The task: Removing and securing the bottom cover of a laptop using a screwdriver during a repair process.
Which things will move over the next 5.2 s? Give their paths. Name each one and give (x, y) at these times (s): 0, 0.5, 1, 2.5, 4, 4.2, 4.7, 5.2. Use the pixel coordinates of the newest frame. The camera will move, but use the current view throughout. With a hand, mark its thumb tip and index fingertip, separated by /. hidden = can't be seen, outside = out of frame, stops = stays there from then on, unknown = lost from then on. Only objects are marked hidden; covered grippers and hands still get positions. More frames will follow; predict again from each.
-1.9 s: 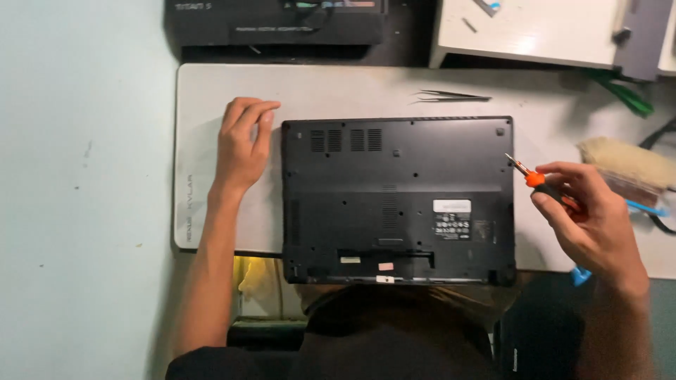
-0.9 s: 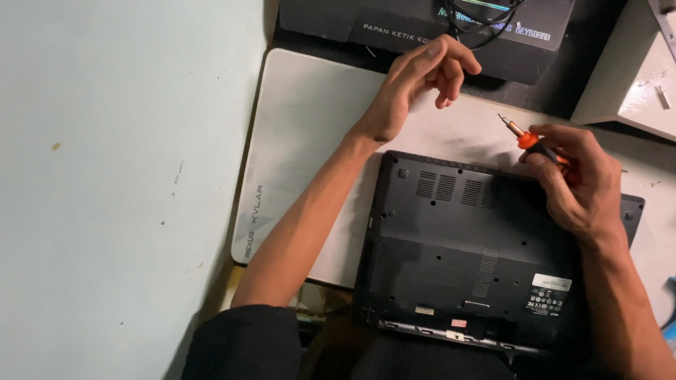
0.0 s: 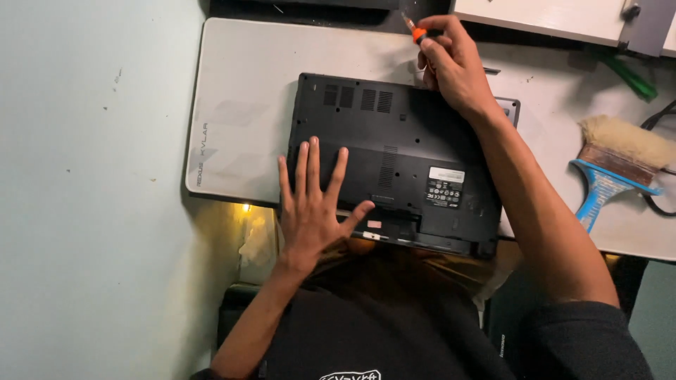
black Acer laptop: (399, 164) (379, 134) (378, 137) (365, 134) (360, 144) stops
orange and black screwdriver: (424, 43) (438, 117) (449, 140) (550, 127) hidden hidden (498, 75) (505, 71)
left hand: (372, 204)/(344, 149) (336, 84)/(336, 42) (345, 90)/(318, 43) (434, 168)/(452, 95) (478, 125)/(478, 88) (482, 111)/(483, 81) (478, 93)/(475, 83) (484, 107)/(482, 82)
right hand: (429, 43)/(420, 26) (434, 125)/(446, 95) (450, 150)/(455, 128) (536, 131)/(550, 110) (493, 73)/(530, 80) (507, 80)/(509, 85) (500, 84)/(503, 63) (488, 73)/(525, 61)

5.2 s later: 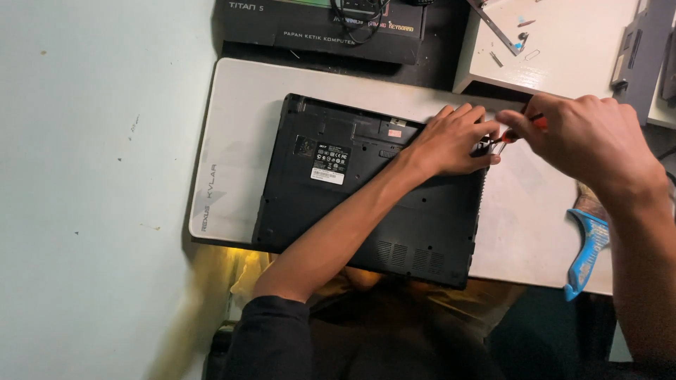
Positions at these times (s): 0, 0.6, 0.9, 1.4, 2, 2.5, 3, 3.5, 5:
orange and black screwdriver: (520, 130) (520, 127) (518, 129) (518, 127) (519, 133) (548, 134) (555, 131) (549, 137) (517, 254)
tiny black screw: hidden hidden hidden hidden hidden (516, 143) (518, 130) hidden hidden
left hand: (496, 161)/(494, 136) (497, 166)/(486, 137) (495, 166)/(484, 138) (495, 166)/(491, 134) (491, 171)/(482, 143) (491, 153)/(495, 142) (499, 137)/(496, 134) (458, 116)/(455, 116) (444, 111)/(435, 110)
right hand: (503, 131)/(539, 121) (511, 127)/(540, 117) (515, 125)/(536, 118) (503, 132)/(538, 110) (516, 132)/(529, 120) (540, 136)/(558, 124) (543, 134)/(565, 123) (532, 132)/(555, 126) (514, 248)/(524, 252)

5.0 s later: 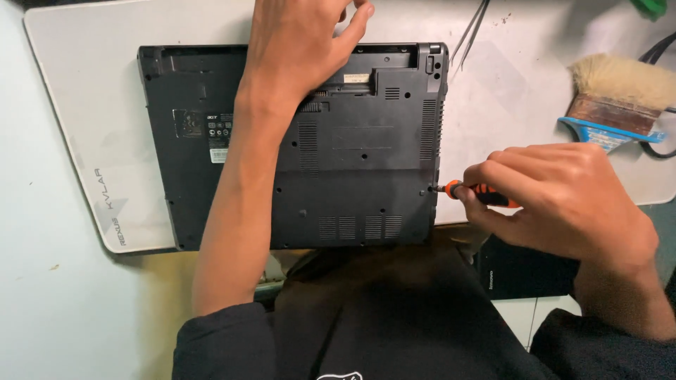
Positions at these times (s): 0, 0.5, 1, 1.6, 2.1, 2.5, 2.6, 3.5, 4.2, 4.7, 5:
black Acer laptop: (299, 146) (299, 146) (299, 146) (335, 156) (355, 160) stops
orange and black screwdriver: (476, 192) (492, 190) (509, 187) (430, 177) (386, 260) (348, 279) (346, 279) hidden hidden hidden hidden
right hand: (473, 185)/(483, 189) (462, 214)/(467, 191) (518, 189)/(511, 182) (437, 180)/(437, 162) (392, 250)/(388, 251) (361, 282)/(364, 279) (353, 282)/(370, 280) (344, 251)/(344, 229) (347, 256)/(363, 234) (346, 222)/(351, 191) (347, 241)/(355, 239)

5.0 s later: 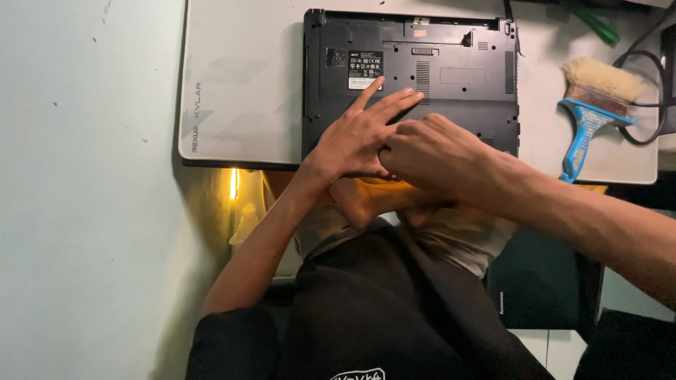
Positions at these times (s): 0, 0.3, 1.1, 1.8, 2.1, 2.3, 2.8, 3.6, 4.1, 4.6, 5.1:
orange and black screwdriver: hidden (420, 164) (402, 164) (395, 160) hidden hidden hidden hidden hidden (446, 138) (421, 154)
left hand: (394, 180)/(419, 122) (394, 174)/(423, 121) (390, 178)/(415, 123) (392, 176)/(410, 123) (392, 179)/(412, 122) (395, 182)/(411, 124) (396, 179)/(413, 125) (396, 181)/(405, 136) (396, 181)/(410, 131) (407, 180)/(421, 136) (383, 145)/(407, 132)
right hand: (402, 166)/(410, 162) (402, 167)/(419, 160) (401, 163)/(400, 145) (397, 168)/(398, 150) (403, 167)/(409, 151) (408, 161)/(402, 150) (403, 159)/(414, 145) (403, 155)/(413, 148) (402, 155)/(413, 147) (441, 140)/(450, 131) (416, 156)/(419, 142)

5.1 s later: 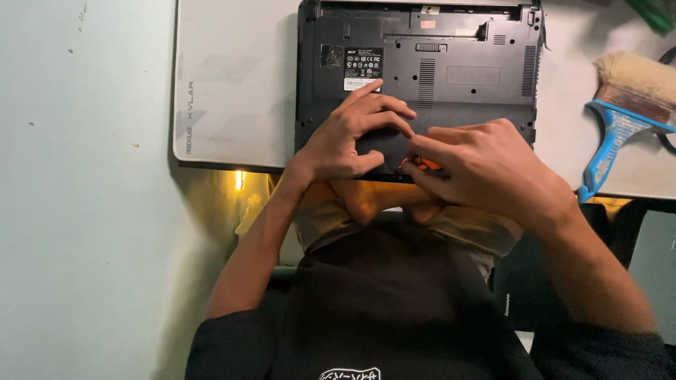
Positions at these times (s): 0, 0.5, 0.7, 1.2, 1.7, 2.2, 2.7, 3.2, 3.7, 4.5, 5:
orange and black screwdriver: (420, 164) (403, 173) (403, 168) (422, 164) (472, 106) (485, 52) outside outside outside (401, 21) outside
left hand: (381, 152)/(406, 140) (388, 151)/(407, 135) (387, 154)/(407, 137) (378, 150)/(404, 139) (405, 133)/(406, 112) (385, 41)/(384, 40) (373, 4)/(374, 2) (378, 2)/outside (377, 7)/(389, 5) (374, 10)/(385, 1) (371, 2)/(386, 0)
right hand: (415, 166)/(419, 151) (414, 209)/(402, 160) (408, 165)/(404, 154) (416, 171)/(412, 138) (471, 109)/(477, 95) (481, 56)/(489, 46) outside outside outside (405, 15)/(414, 2) outside

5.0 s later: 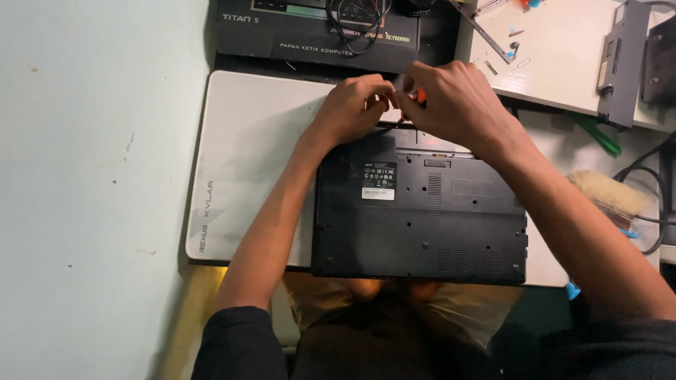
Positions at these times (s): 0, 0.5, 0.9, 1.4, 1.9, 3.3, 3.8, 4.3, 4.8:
orange and black screwdriver: (416, 100) (408, 101) (414, 110) (419, 104) (415, 104) (423, 101) (432, 95) (424, 102) (422, 101)
left hand: (380, 106)/(394, 106) (377, 112)/(393, 108) (374, 110)/(394, 110) (386, 124)/(385, 123) (389, 126)/(388, 125) (382, 125)/(390, 126) (381, 121)/(392, 116) (378, 122)/(389, 121) (377, 121)/(390, 122)
right hand: (398, 95)/(413, 94) (382, 95)/(425, 99) (404, 105)/(414, 94) (392, 108)/(426, 85) (411, 108)/(402, 84) (423, 120)/(412, 88) (427, 97)/(435, 79) (417, 104)/(428, 90) (418, 105)/(425, 89)

